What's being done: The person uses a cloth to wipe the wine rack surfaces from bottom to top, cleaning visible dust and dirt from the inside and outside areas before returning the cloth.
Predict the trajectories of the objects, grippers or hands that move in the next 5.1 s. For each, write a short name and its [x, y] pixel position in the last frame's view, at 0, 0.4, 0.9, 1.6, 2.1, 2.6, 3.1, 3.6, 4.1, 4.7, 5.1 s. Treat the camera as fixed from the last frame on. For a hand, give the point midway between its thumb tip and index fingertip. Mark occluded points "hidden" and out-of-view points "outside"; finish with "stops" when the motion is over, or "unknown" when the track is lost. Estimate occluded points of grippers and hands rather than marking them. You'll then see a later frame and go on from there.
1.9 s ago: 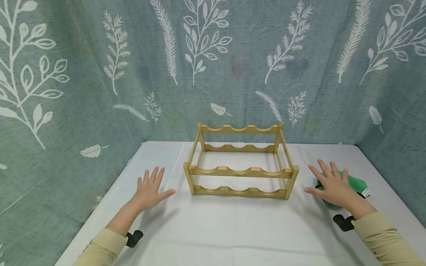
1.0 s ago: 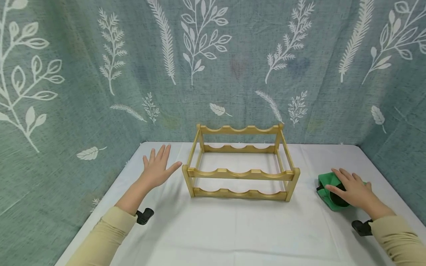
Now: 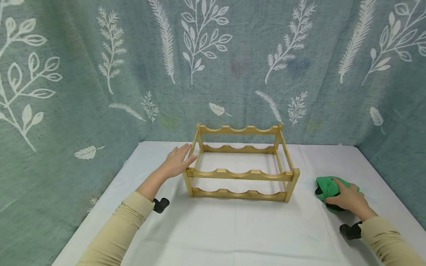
green and black cloth: [336, 193] [325, 195] [313, 216] [238, 215] [205, 215] [206, 216] [205, 216] [191, 215] [195, 213] [238, 215] [261, 218]
right hand: [321, 187] [317, 190] [302, 210] [234, 210] [201, 211] [193, 204] [195, 211] [184, 207] [190, 203] [230, 205] [253, 207]

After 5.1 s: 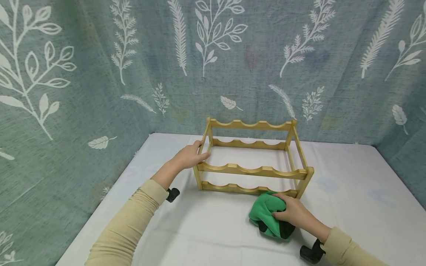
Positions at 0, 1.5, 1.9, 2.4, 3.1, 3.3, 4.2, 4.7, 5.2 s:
green and black cloth: [272, 216] [210, 204] [199, 208] [231, 212] [293, 220] [297, 219] [309, 202] [304, 219] [320, 194]
right hand: [263, 204] [203, 195] [192, 199] [224, 200] [284, 207] [288, 204] [300, 189] [295, 205] [310, 180]

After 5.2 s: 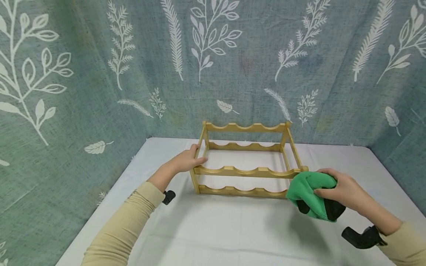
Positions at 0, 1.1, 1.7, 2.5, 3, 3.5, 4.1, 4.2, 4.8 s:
green and black cloth: [315, 195] [245, 191] [199, 190] [253, 195] [296, 199] [264, 196] [198, 193] [193, 190] [196, 206]
right hand: [305, 182] [236, 181] [191, 182] [246, 184] [290, 185] [256, 183] [190, 182] [186, 180] [189, 197]

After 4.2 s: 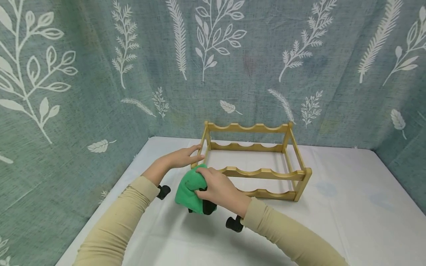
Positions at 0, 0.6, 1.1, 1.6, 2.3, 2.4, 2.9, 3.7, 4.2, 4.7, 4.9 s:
green and black cloth: [196, 191] [198, 207] [193, 190] [203, 207] [279, 205] [290, 202] [323, 173] [360, 169] [386, 177] [360, 159] [350, 153]
wooden wine rack: [250, 163] [250, 163] [250, 163] [250, 163] [250, 163] [251, 162] [252, 165] [259, 171] [259, 171] [260, 171] [263, 173]
right hand: [189, 181] [191, 197] [186, 182] [197, 198] [267, 193] [279, 187] [318, 160] [358, 155] [390, 161] [361, 143] [350, 138]

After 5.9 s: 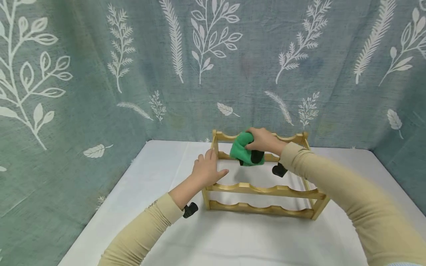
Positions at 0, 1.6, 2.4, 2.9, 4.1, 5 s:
green and black cloth: [247, 149] [280, 172] [288, 173] [227, 167] hidden [239, 146]
right hand: [237, 140] [268, 164] [271, 162] [219, 159] unknown

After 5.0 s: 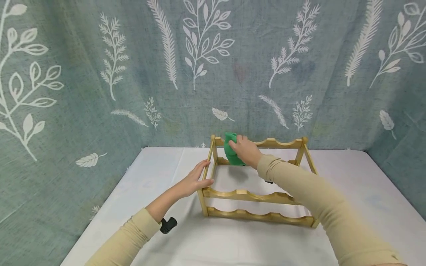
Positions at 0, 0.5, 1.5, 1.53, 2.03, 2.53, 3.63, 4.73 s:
green and black cloth: [234, 150] [273, 148] [250, 154] [254, 154] [272, 161] [290, 154] [228, 154] [329, 147]
right hand: [226, 146] [262, 146] [248, 146] [250, 146] [268, 154] [288, 144] [225, 145] [323, 134]

